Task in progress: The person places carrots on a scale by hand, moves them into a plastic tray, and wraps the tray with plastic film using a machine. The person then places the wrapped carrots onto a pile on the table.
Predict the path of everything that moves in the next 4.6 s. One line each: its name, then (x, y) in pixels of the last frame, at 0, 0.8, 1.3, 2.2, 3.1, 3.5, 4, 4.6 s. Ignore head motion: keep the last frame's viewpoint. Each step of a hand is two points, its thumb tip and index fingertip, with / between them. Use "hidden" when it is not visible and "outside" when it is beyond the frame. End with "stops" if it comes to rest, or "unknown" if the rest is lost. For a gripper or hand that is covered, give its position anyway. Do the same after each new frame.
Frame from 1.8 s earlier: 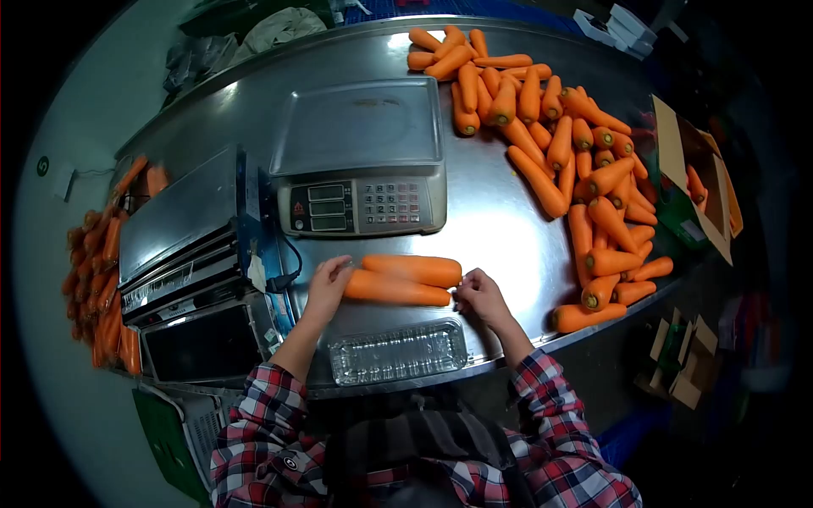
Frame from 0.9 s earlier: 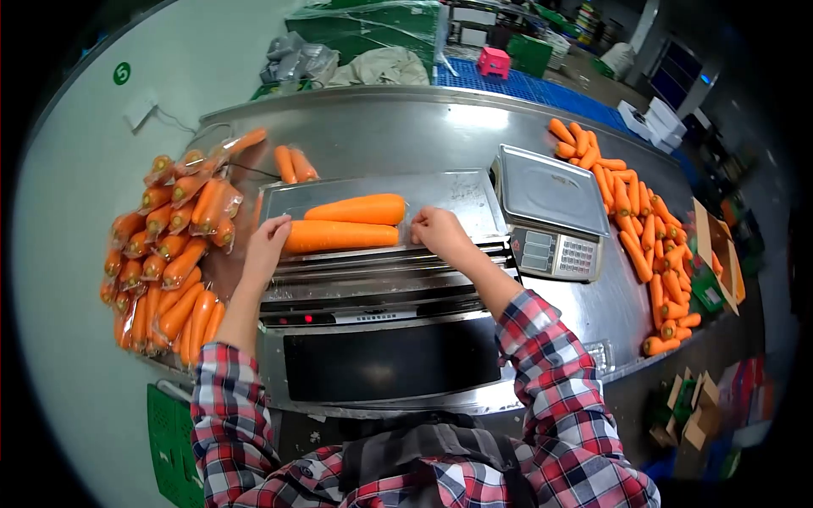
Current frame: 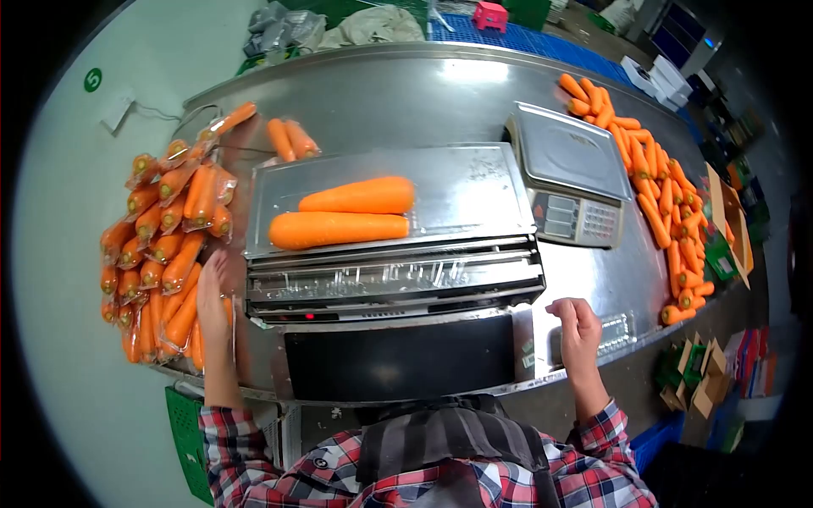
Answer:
clear tray of two carrots: (343, 213) (343, 213) (343, 213) (350, 217) (372, 410) (384, 450) (352, 432) (209, 345)
left hand: (209, 269)/(218, 252) (266, 284)/(253, 290) (183, 230)/(182, 257) (281, 208)/(276, 216) (311, 445)/(327, 421) (294, 387)/(302, 394) (261, 423)/(306, 414) (194, 381)/(202, 366)
right hand: (561, 305)/(553, 306) (468, 270)/(482, 272) (528, 189)/(533, 213) (437, 186)/(439, 208) (482, 291)/(488, 303) (379, 431)/(370, 429) (407, 375)/(393, 370) (373, 383)/(366, 383)

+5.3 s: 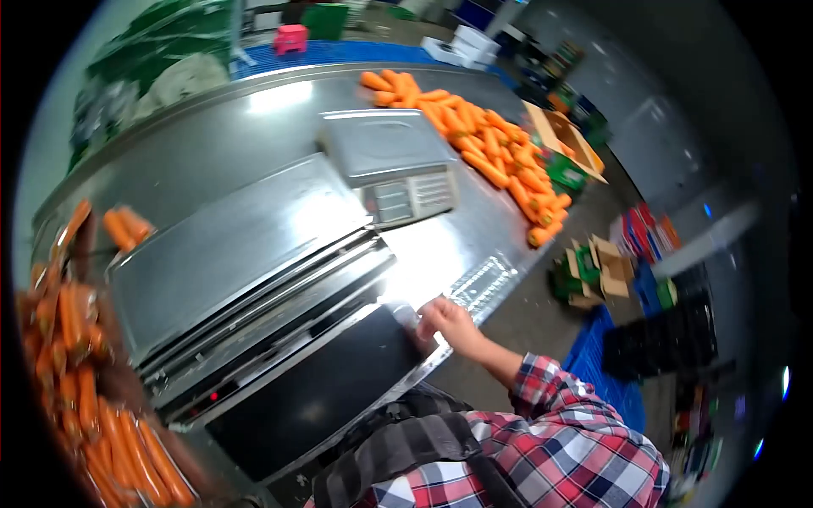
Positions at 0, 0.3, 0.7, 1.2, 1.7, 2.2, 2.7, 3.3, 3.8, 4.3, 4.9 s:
clear plastic tray: hidden hidden hidden (503, 265) (494, 225) (477, 256) (463, 153) (493, 231) (491, 236) (492, 224) (490, 214)
carrot: hidden hidden (499, 163) (499, 163) (499, 163) (499, 163) (491, 142) (516, 203) (522, 233) (488, 223) (483, 218)
left hand: (138, 507)/outside (162, 436)/(142, 433) (498, 315)/(494, 296) (503, 281)/(502, 272) (487, 256)/(490, 250) (488, 274)/(483, 267) (468, 168)/(477, 153) (514, 241)/(519, 231) (492, 240)/(486, 221) (491, 237)/(487, 215) (486, 217)/(490, 198)
right hand: (425, 311)/(421, 317) (491, 306)/(481, 297) (506, 295)/(508, 291) (518, 268)/(516, 265) (531, 236)/(526, 224) (517, 181)/(517, 173) (498, 143)/(504, 136) (548, 189)/(529, 184) (543, 237)/(533, 218) (501, 234)/(497, 211) (569, 211)/(568, 205)

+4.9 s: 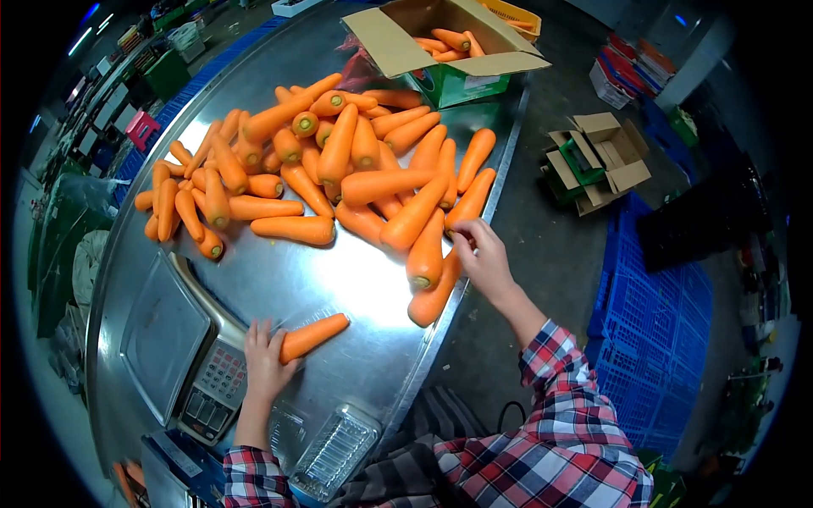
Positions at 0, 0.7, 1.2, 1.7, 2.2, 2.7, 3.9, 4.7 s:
clear plastic tray: (305, 345) (328, 368) (329, 380) (324, 374) (327, 372) (272, 422) outside outside
carrot: (311, 337) (324, 369) (321, 383) (318, 381) (318, 379) (270, 431) outside outside
carrot: (415, 212) (351, 256) (344, 365) (335, 358) (334, 356) (276, 408) outside outside
left hand: (297, 361)/(284, 331) (309, 396)/(290, 368) (303, 403)/(278, 370) (296, 399)/(276, 376) (274, 387)/(276, 376) (231, 456)/(225, 439) outside outside
right hand: (455, 241)/(451, 227) (348, 290)/(325, 241) (377, 378)/(365, 346) (374, 351)/(375, 326) (381, 347)/(383, 344) (330, 391)/(335, 388) outside (158, 494)/(159, 490)

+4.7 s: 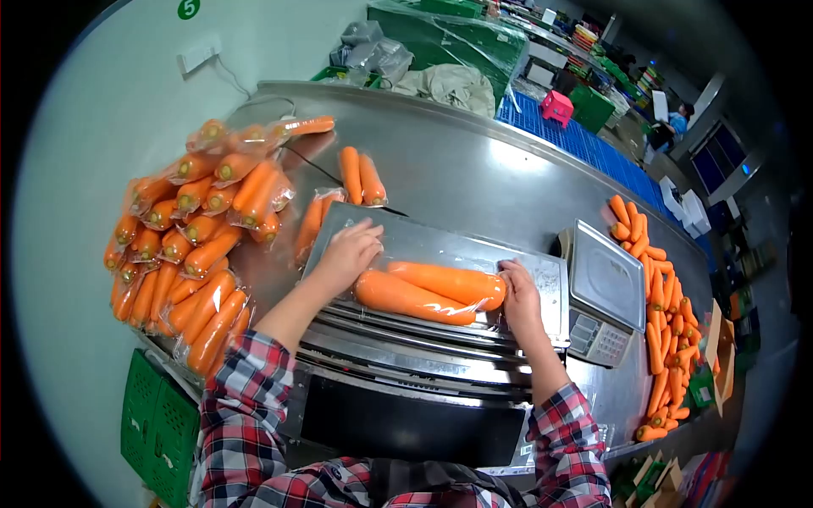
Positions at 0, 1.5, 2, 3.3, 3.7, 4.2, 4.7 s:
clear plastic tray: (429, 293) (421, 486) outside (224, 297) hidden hidden hidden
carrot: (412, 298) (391, 503) outside hidden hidden hidden hidden
carrot: (450, 283) (427, 480) (419, 498) hidden hidden hidden hidden
clear plastic tray: hidden hidden hidden hidden (552, 397) (605, 407) (607, 401)
carrot: (653, 347) (653, 347) (653, 347) (653, 347) (653, 347) (653, 347) (651, 363)
left hand: (372, 241)/(365, 242) (317, 501)/(334, 481) (418, 496)/(445, 482) (166, 305)/(167, 294) (558, 415)/(558, 405) (591, 408)/(597, 394) (600, 398)/(603, 378)
right hand: (510, 273)/(507, 272) (453, 434)/(447, 429) (440, 448)/(415, 445) (561, 433)/(555, 431) (583, 396)/(585, 394) (654, 371)/(661, 363) (659, 371)/(645, 370)

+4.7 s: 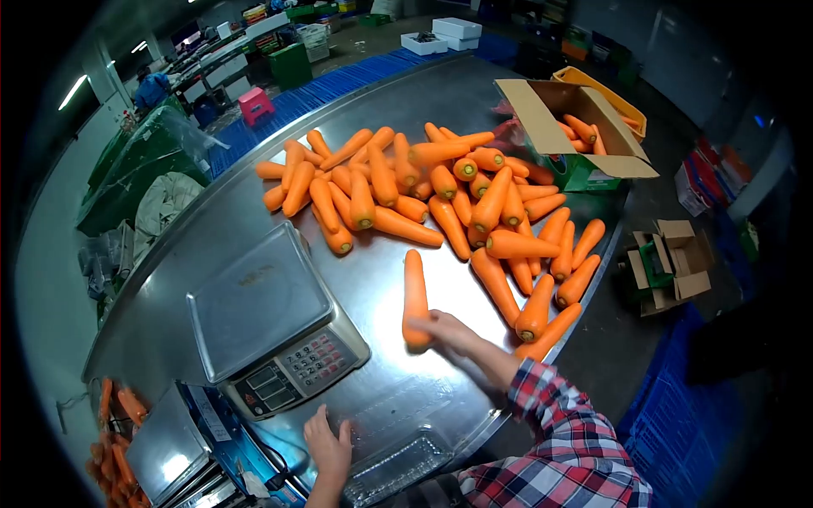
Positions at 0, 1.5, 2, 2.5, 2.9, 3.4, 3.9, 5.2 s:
clear plastic tray: (375, 417) (390, 413) (366, 421) (334, 445) (351, 432) (373, 420) (367, 432) (157, 483)
carrot: (415, 300) (387, 416) (370, 418) (349, 434) (362, 424) (372, 425) (366, 435) (162, 487)
carrot: (492, 199) (446, 209) (272, 308) (266, 313) (269, 312) (393, 399) (383, 411) (155, 467)
left hand: (353, 428)/(329, 410) (366, 442)/(355, 414) (350, 447)/(325, 423) (349, 463)/(328, 440) (350, 446)/(330, 419) (354, 445)/(342, 417) (346, 454)/(332, 426) (147, 499)/(140, 485)
right hand: (408, 325)/(409, 322) (445, 240)/(459, 210) (304, 327)/(283, 290) (359, 337)/(354, 302) (296, 327)/(295, 290) (425, 414)/(418, 376) (418, 417)/(403, 389) (184, 457)/(182, 446)

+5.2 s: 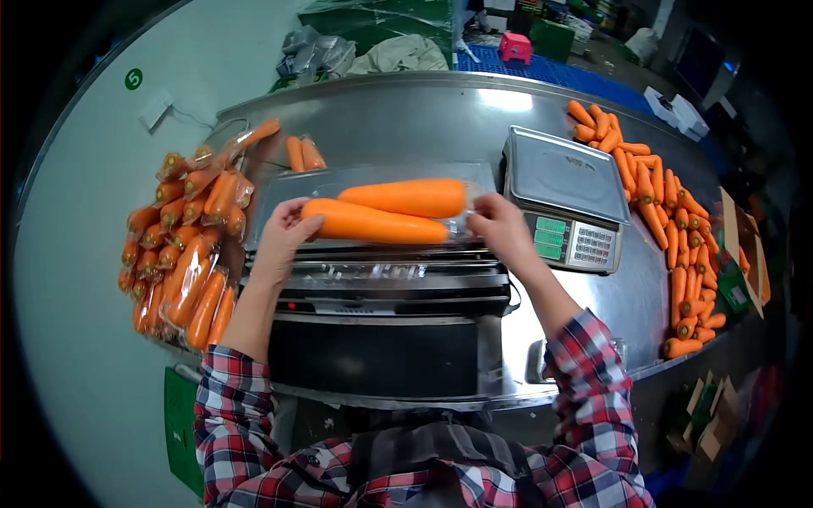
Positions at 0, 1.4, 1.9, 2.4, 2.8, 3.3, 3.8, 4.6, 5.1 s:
clear plastic tray: (387, 213) (308, 213) (307, 214) (293, 222) (302, 346) (268, 392) (244, 414) (193, 339) hidden
carrot: (373, 225) (300, 223) (300, 223) (287, 233) (295, 355) (262, 409) (235, 420) (200, 353) hidden
carrot: (406, 198) (320, 199) (342, 206) (333, 209) (345, 339) (317, 386) (300, 427) (225, 322) hidden
left hand: (321, 219)/(313, 202) (242, 165)/(243, 180) (286, 202)/(279, 209) (266, 220)/(263, 230) (266, 329)/(265, 336) (253, 425)/(274, 409) (236, 378)/(249, 377) (169, 332)/(186, 330) (142, 300)/(149, 300)
right hand: (471, 218)/(472, 209) (431, 149)/(427, 155) (401, 200)/(403, 218) (397, 208)/(398, 228) (401, 340)/(408, 349) (383, 293)/(386, 299) (314, 397)/(329, 387) (312, 336)/(311, 326) (493, 356)/(493, 359)

